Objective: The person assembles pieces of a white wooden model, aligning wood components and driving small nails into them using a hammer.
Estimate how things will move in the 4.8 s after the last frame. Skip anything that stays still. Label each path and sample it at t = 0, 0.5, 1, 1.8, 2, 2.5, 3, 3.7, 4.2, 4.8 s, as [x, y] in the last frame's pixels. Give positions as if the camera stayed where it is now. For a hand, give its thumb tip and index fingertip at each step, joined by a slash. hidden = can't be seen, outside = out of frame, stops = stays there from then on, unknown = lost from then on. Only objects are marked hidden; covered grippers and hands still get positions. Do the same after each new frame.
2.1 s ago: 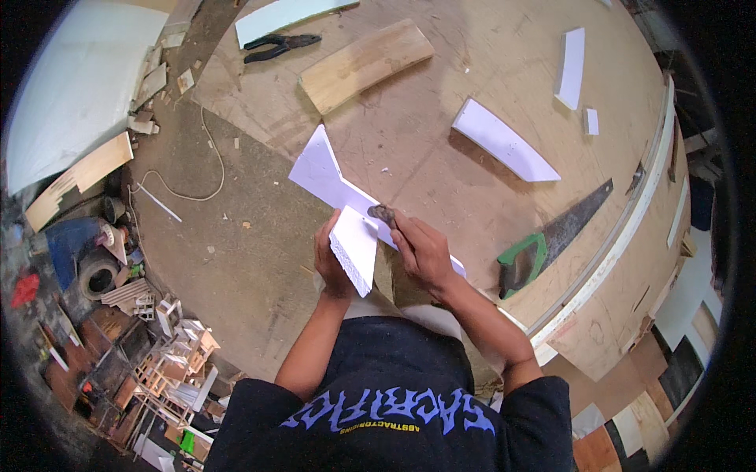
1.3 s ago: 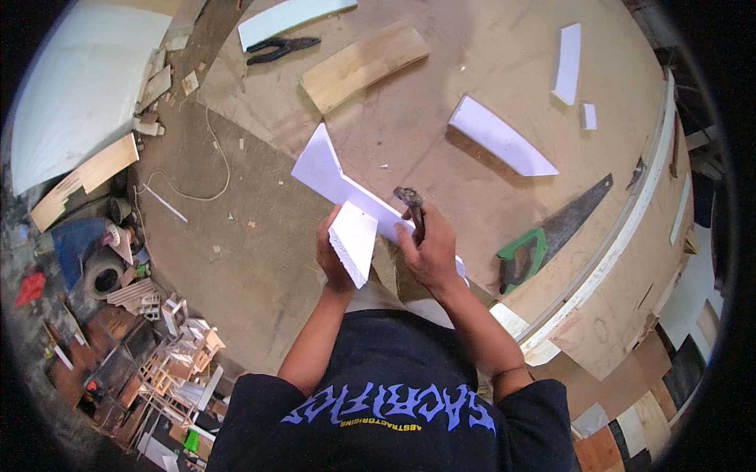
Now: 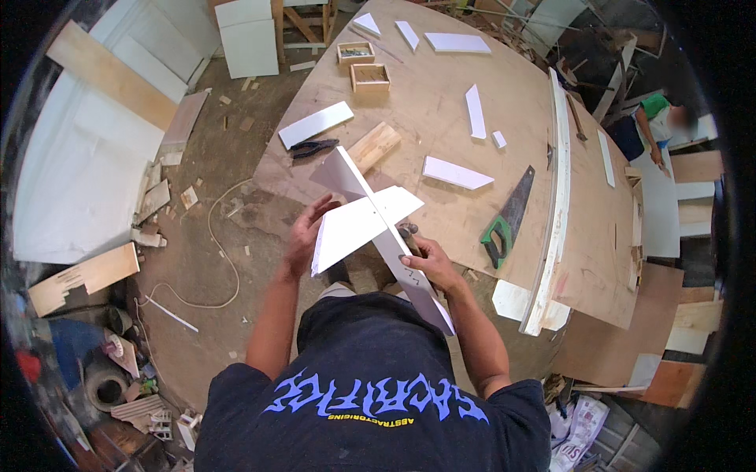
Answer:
white wooden airplane model: [378, 217] [365, 240] [361, 250] [398, 231] [399, 237] [400, 237] [402, 238] stops
small claw hammer: [409, 235] [399, 268] [400, 274] [420, 245] [418, 251] [419, 250] [410, 267] [406, 262] stops
left hand: [328, 214]/[331, 199] [338, 225]/[343, 211] [320, 221]/[330, 212] [368, 237]/[361, 221] [369, 239]/[364, 222] [376, 244]/[383, 226] [384, 242]/[391, 225] stops
right hand: [400, 261]/[398, 250] [388, 291]/[393, 278] [396, 296]/[395, 272] [427, 255]/[423, 243] [425, 256]/[423, 245] [423, 255]/[425, 241] [399, 270]/[401, 271] [396, 268]/[409, 256] [396, 270]/[407, 259] [395, 268]/[405, 260]

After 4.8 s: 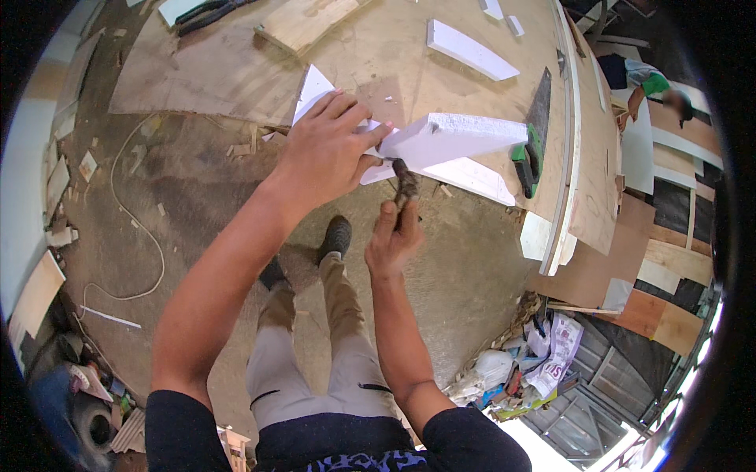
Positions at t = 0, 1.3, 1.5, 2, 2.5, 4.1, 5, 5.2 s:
white wooden airplane model: [413, 151] [417, 152] [416, 154] [416, 153] [415, 152] [412, 153] [396, 191] [393, 181]
small claw hammer: [404, 188] [403, 194] [407, 200] [400, 192] [405, 199] [407, 220] [459, 242] [510, 225]
left hand: [370, 160]/[387, 126] [394, 160]/[389, 139] [393, 163]/[386, 140] [388, 163]/[380, 139] [388, 163]/[377, 139] [386, 162]/[378, 138] [346, 217]/[353, 176] [342, 203]/[348, 170]
right hand: [389, 206]/[403, 190] [387, 208]/[408, 187] [386, 211]/[405, 188] [389, 205]/[386, 207] [385, 206]/[382, 208] [388, 230]/[386, 231] [461, 211]/[459, 221] [500, 211]/[490, 211]

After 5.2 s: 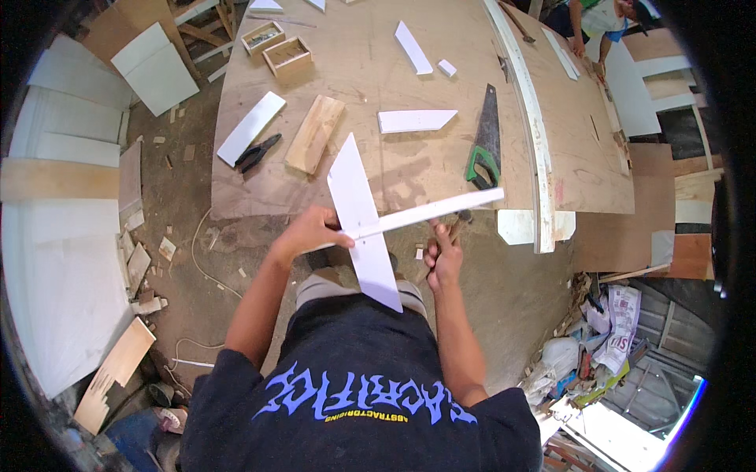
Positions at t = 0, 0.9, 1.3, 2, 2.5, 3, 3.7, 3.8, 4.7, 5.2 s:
white wooden airplane model: [373, 228] [362, 211] [352, 213] [366, 251] [370, 219] [367, 223] [371, 215] [370, 214] [369, 205] [367, 202]
small claw hammer: [454, 230] [437, 161] [363, 127] [443, 230] [445, 202] [432, 204] [441, 198] [439, 197] [395, 212] [396, 214]
left hand: [350, 245]/[351, 228] [323, 240]/[314, 238] [357, 204]/[346, 181] [316, 259]/[314, 252] [326, 220]/[329, 219] [327, 222]/[323, 229] [385, 225]/[379, 231] stops
right hand: [441, 224]/[441, 225] [426, 148]/[419, 150] [318, 171]/[337, 149] [424, 246]/[436, 241] [422, 213]/[435, 213] [419, 219]/[438, 210] [422, 221]/[439, 211] [422, 220]/[439, 212] [408, 219]/[392, 204] [410, 222]/[394, 208]

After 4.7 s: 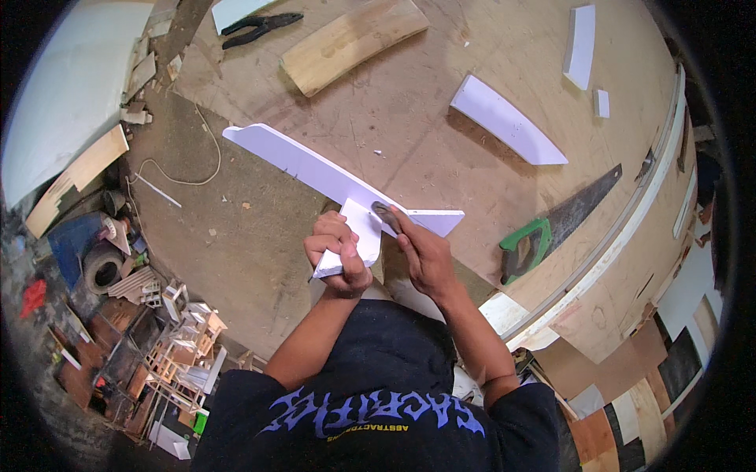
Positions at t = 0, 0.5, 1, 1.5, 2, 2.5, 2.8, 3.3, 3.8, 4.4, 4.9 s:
white wooden airplane model: [352, 196] [352, 193] [350, 192] [352, 191] [353, 189] [355, 194] [357, 197] [347, 198] [271, 201] [294, 169] [307, 236]
small claw hammer: [387, 216] [389, 217] [379, 216] [389, 216] [383, 216] [382, 218] [408, 212] [393, 208] [350, 241] [351, 255] [393, 281]
left hand: [351, 243]/[335, 242] [353, 244]/[338, 243] [353, 245]/[339, 245] [352, 243]/[338, 244] [352, 245]/[337, 243] [353, 242]/[337, 241] [355, 230]/[342, 229] [329, 224]/[332, 170] [257, 214]/[250, 174] [306, 207]/[299, 185] [314, 265]/[312, 239]
right hand: [396, 235]/[393, 203] [396, 239]/[392, 208] [392, 236]/[390, 205] [397, 238]/[395, 206] [393, 234]/[392, 204] [392, 237]/[390, 208] [395, 240]/[415, 207] [401, 242]/[398, 206] [344, 258]/[353, 230] [318, 286]/[349, 248] [385, 313]/[389, 275]

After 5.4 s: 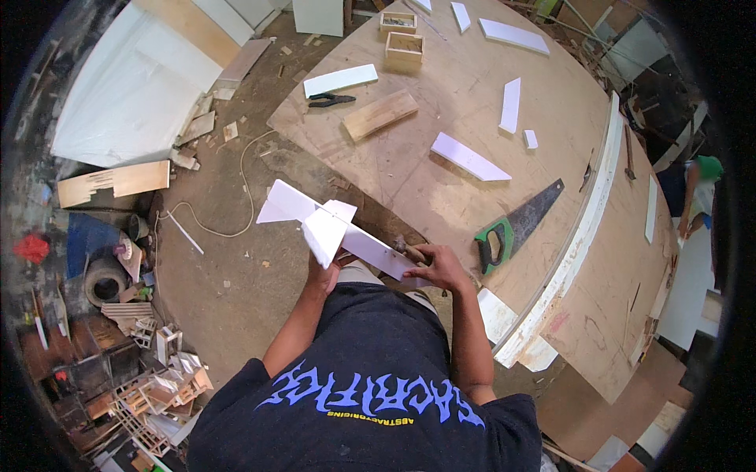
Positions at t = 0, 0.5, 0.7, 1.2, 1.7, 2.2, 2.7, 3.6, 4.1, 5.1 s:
white wooden airplane model: [338, 229] [334, 177] [333, 173] [365, 122] [396, 200] [399, 214] [399, 210] [406, 215] stops
small claw hammer: [410, 251] [407, 226] [408, 220] [421, 188] [468, 235] [442, 263] [412, 268] [394, 235] stops
left hand: [338, 239]/[339, 228] [313, 204]/[325, 189] [313, 195]/[325, 181] [354, 134]/[362, 130] [387, 192]/[399, 188] [374, 211]/[392, 198] [378, 208]/[388, 199] [384, 210]/[396, 206] stops
right hand: [405, 275]/[410, 252] [399, 245]/[406, 229] [398, 238]/[405, 223] [399, 196]/[416, 183] [455, 213]/[464, 228] [438, 244]/[439, 254] [410, 261]/[407, 261] [381, 235]/[396, 246] [379, 235]/[391, 239] [378, 233]/[392, 239]

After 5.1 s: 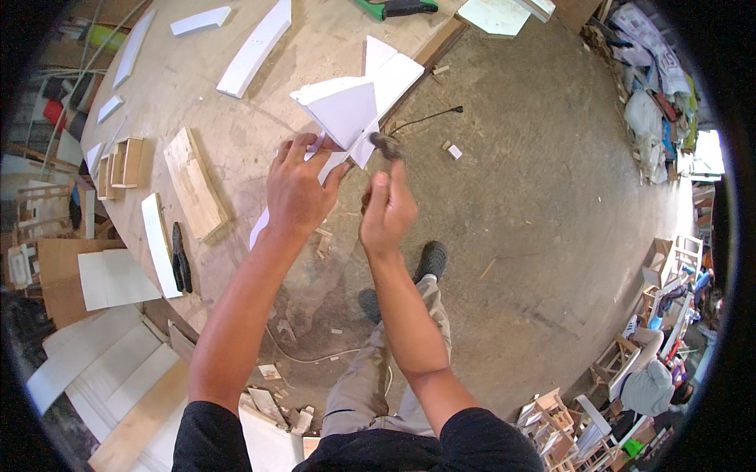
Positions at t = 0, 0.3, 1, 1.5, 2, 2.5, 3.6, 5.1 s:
white wooden airplane model: [350, 127] [347, 126] [346, 128] [345, 130] [344, 131] [340, 136] [177, 85] [175, 15]
small claw hammer: [386, 151] [382, 149] [379, 143] [381, 147] [392, 150] [448, 233] hidden outside
left hand: [337, 168]/[328, 144] [338, 166]/[329, 147] [339, 166]/[328, 147] [336, 167]/[326, 146] [334, 168]/[325, 152] [337, 171]/[321, 150] [200, 154]/[184, 139] [138, 60]/[132, 77]
right hand: [381, 174]/[391, 150] [379, 171]/[390, 148] [382, 168]/[394, 142] [380, 170]/[386, 149] [380, 174]/[386, 149] [445, 248]/[448, 231] [386, 88]/[371, 77] outside

